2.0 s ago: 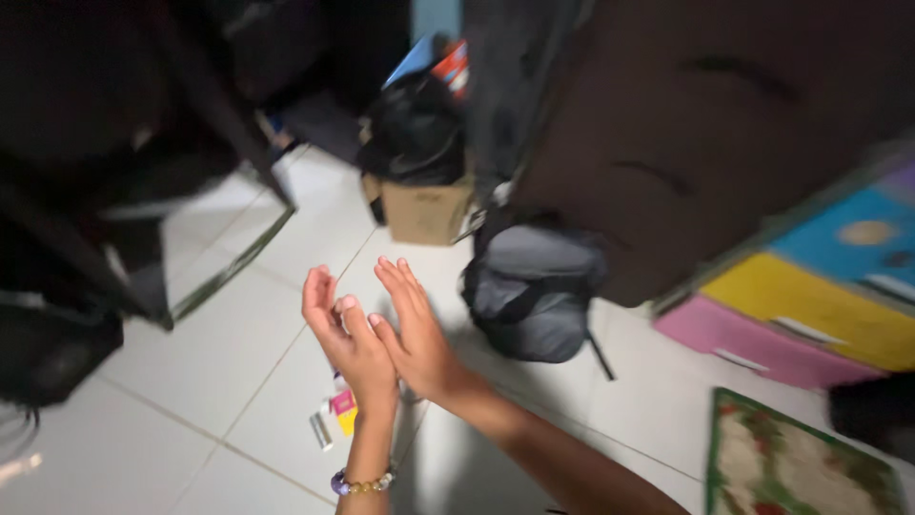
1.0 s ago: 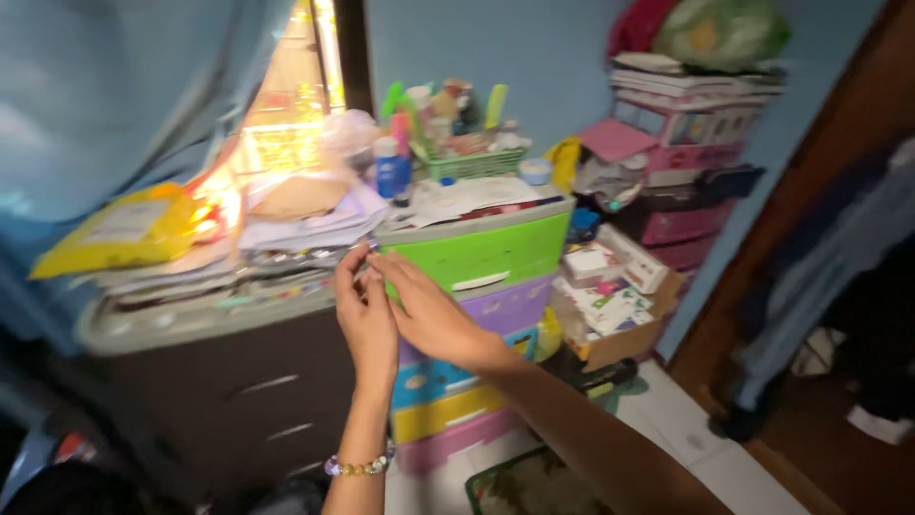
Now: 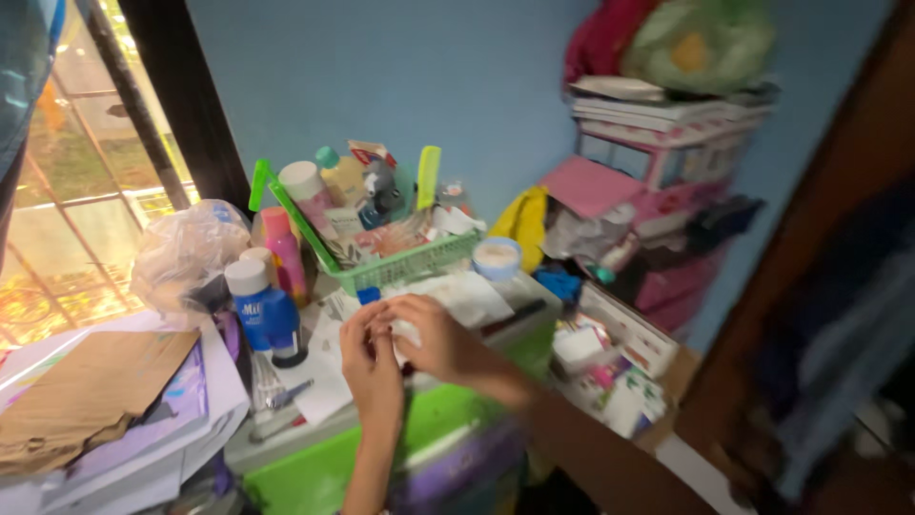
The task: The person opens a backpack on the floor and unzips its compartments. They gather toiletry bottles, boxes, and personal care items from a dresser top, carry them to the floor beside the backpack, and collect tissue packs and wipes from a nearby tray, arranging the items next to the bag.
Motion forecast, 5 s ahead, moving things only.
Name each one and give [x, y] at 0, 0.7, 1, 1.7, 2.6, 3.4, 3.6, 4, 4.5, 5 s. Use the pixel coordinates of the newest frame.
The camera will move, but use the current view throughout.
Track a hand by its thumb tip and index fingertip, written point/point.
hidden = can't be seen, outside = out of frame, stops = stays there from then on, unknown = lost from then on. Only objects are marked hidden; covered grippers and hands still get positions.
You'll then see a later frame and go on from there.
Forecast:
teal comb: hidden [415, 178] [419, 176] [470, 81] [297, 284] [257, 295] [246, 304] [251, 302] [278, 297] [272, 301]
blue bottle with white cap: [253, 305] [253, 305] [253, 305] [253, 305] [253, 305] [242, 291] [249, 288] [261, 282] [260, 290] [256, 302]
blue roll-on deodorant with black cap: [283, 330] [283, 330] [283, 330] [283, 330] [283, 330] [273, 322] [267, 324] [268, 321] [303, 317] [303, 322]
left hand: [381, 327]/[381, 310] [364, 298]/[367, 295] [372, 296]/[375, 290] [370, 293]/[376, 288] [326, 297]/[292, 289] [320, 310]/[275, 309] [317, 304]/[270, 318] [318, 295]/[283, 308] [347, 297]/[301, 288] [344, 304]/[308, 304]
right hand: [396, 333]/[385, 312] [414, 175]/[411, 157] [421, 163]/[416, 150] [503, 53]/[505, 36] [305, 221]/[290, 216] [298, 272]/[279, 238] [294, 281]/[275, 244] [284, 278]/[284, 244] [287, 278]/[291, 246] [291, 274]/[283, 268]

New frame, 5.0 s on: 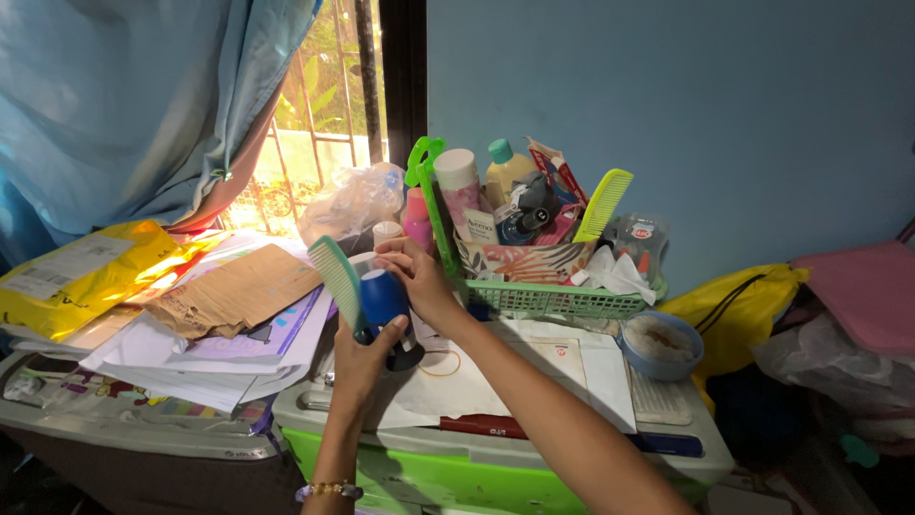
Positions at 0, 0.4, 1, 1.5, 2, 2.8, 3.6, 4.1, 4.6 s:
teal comb: [342, 289] [309, 284] [137, 348] hidden hidden outside outside outside outside
blue bottle with white cap: [372, 267] [338, 261] [200, 293] outside outside outside outside outside outside
blue roll-on deodorant with black cap: [386, 309] [362, 297] [229, 348] outside hidden outside outside outside outside
left hand: [403, 320]/[380, 301] [383, 300]/[349, 282] [279, 338]/[280, 326] outside outside outside outside outside outside
right hand: [383, 263]/[382, 254] [379, 278]/[372, 272] [280, 284]/[269, 276] outside outside outside outside outside outside

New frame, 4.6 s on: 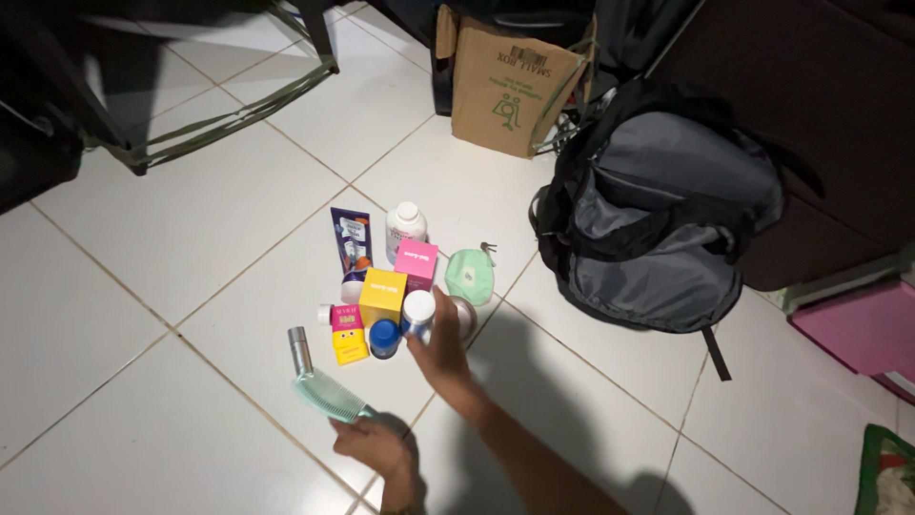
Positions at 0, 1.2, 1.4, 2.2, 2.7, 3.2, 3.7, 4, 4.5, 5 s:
blue bottle with white cap: [417, 315] [406, 331] stops
left hand: [361, 420]/[335, 404] [361, 225]/[262, 155] unknown
right hand: [410, 334]/[435, 290] [479, 265]/[511, 150] unknown

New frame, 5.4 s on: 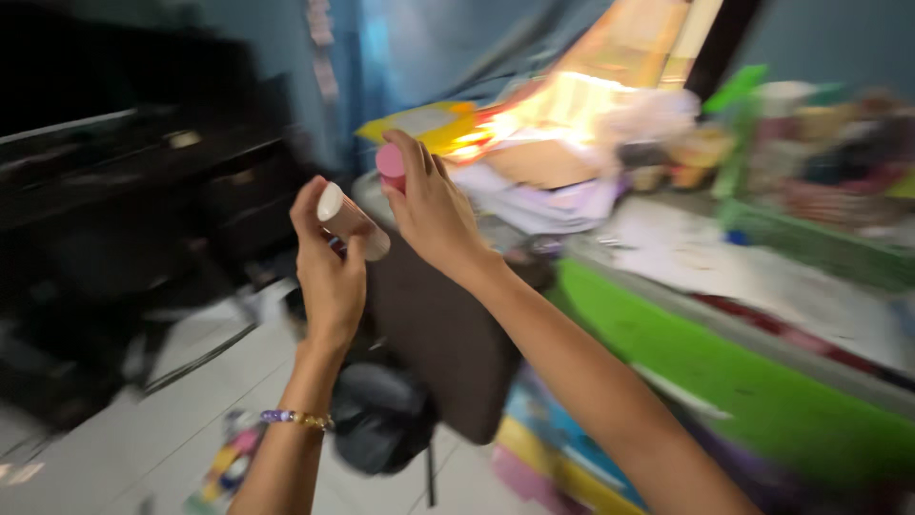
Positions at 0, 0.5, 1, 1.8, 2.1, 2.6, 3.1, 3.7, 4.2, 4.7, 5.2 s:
beige bottle with white cap: [352, 220] [44, 423] outside [151, 471] [219, 492] [252, 493] stops
pink spray bottle: [392, 166] [96, 340] outside [199, 460] [256, 496] [269, 491] [271, 478] [250, 481] hidden hidden hidden
left hand: [356, 229]/[317, 180] [26, 446]/outside outside [144, 469]/[135, 454] [218, 492]/[209, 479] [251, 494]/[246, 481] [252, 495]/[247, 476] [228, 507]/[207, 492] [132, 475]/[130, 459] outside outside
right hand: [387, 190]/[392, 132] [73, 374]/[38, 325] outside [185, 463]/[181, 443] [240, 495]/[247, 494] [264, 493]/[264, 485] [266, 487]/[268, 477] [250, 484]/[254, 456] [154, 468]/[159, 444] outside outside

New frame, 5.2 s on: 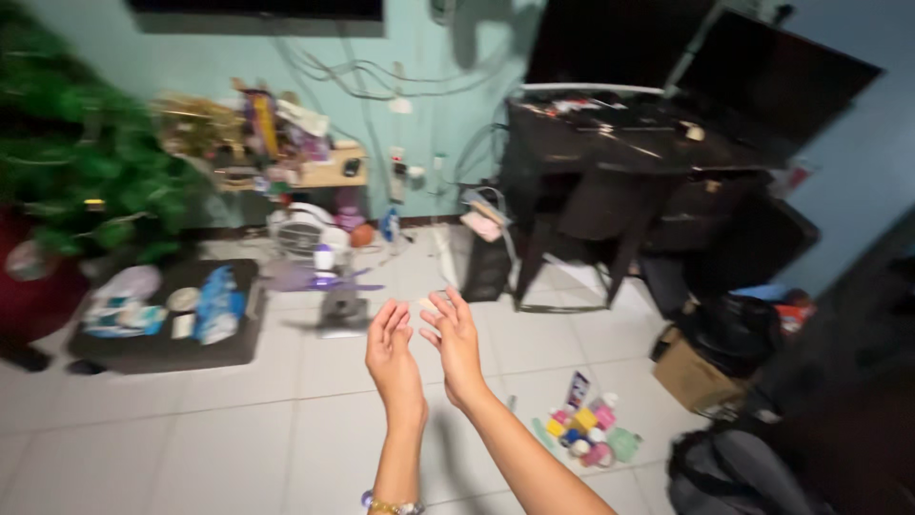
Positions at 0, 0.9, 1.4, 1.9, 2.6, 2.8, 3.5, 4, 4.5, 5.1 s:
white handheld fan: [183, 309] [183, 309] [183, 309] [183, 309] [183, 309] [221, 285] [229, 300] [186, 274] [93, 208] [51, 266]
blue patterned soft pack: [219, 305] [219, 305] [219, 305] [219, 305] [262, 297] [268, 295] [254, 300] [232, 289] [173, 264] [190, 379]
left hand: [404, 331]/[394, 305] outside/[10, 307] outside/[3, 228] [111, 242]/[125, 238] [240, 310]/[219, 303] [241, 312]/[222, 297] [242, 323]/[240, 323] [198, 299]/[206, 300] [140, 244]/[152, 247] [170, 310]/[186, 314]
right hand: [443, 318]/[450, 290] [107, 282]/[129, 258] [64, 225]/[89, 210] [163, 240]/[170, 229] [259, 311]/[291, 295] [259, 308]/[295, 298] [251, 300]/[259, 298] [235, 288]/[245, 285] [181, 264]/[197, 260] [208, 383]/[235, 370]

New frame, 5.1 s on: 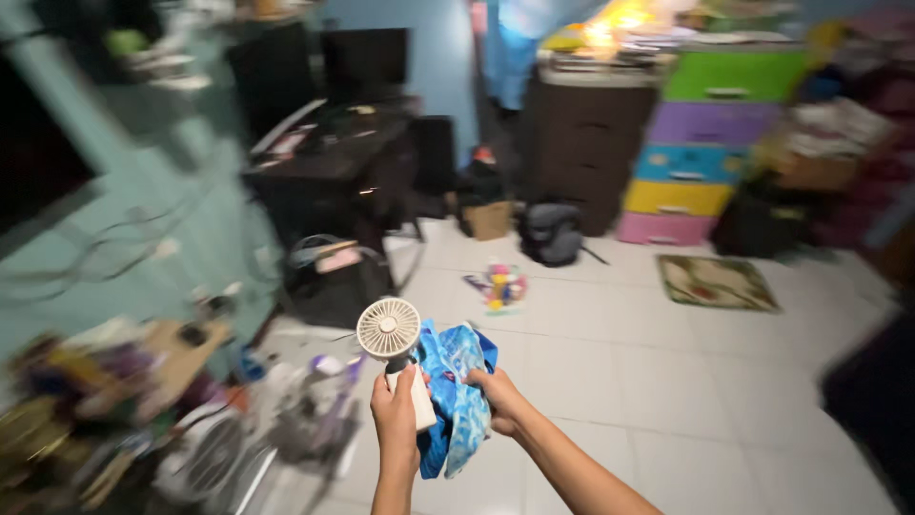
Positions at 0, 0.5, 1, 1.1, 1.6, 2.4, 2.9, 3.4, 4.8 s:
white handheld fan: [396, 352] [603, 287] [651, 240] [645, 228] [627, 198] [568, 223] [534, 287] [525, 311] [532, 281]
blue patterned soft pack: [455, 395] [633, 320] [701, 274] [701, 261] [677, 217] [595, 224] [552, 294] [532, 293] [539, 269]
left hand: [409, 365]/[411, 364] [607, 304]/[606, 308] [655, 254]/[653, 260] [650, 243]/[648, 248] [632, 211]/[631, 216] [575, 227]/[574, 232] [536, 289]/[537, 295] [533, 311]/[528, 316] [545, 289]/[533, 283]
right hand: [464, 377]/[453, 369] [648, 321]/[633, 311] [717, 274]/[711, 267] [717, 262]/[714, 255] [691, 218]/[686, 214] [600, 215]/[593, 221] [556, 288]/[550, 286] [544, 302]/[546, 292] [544, 284]/[537, 273]

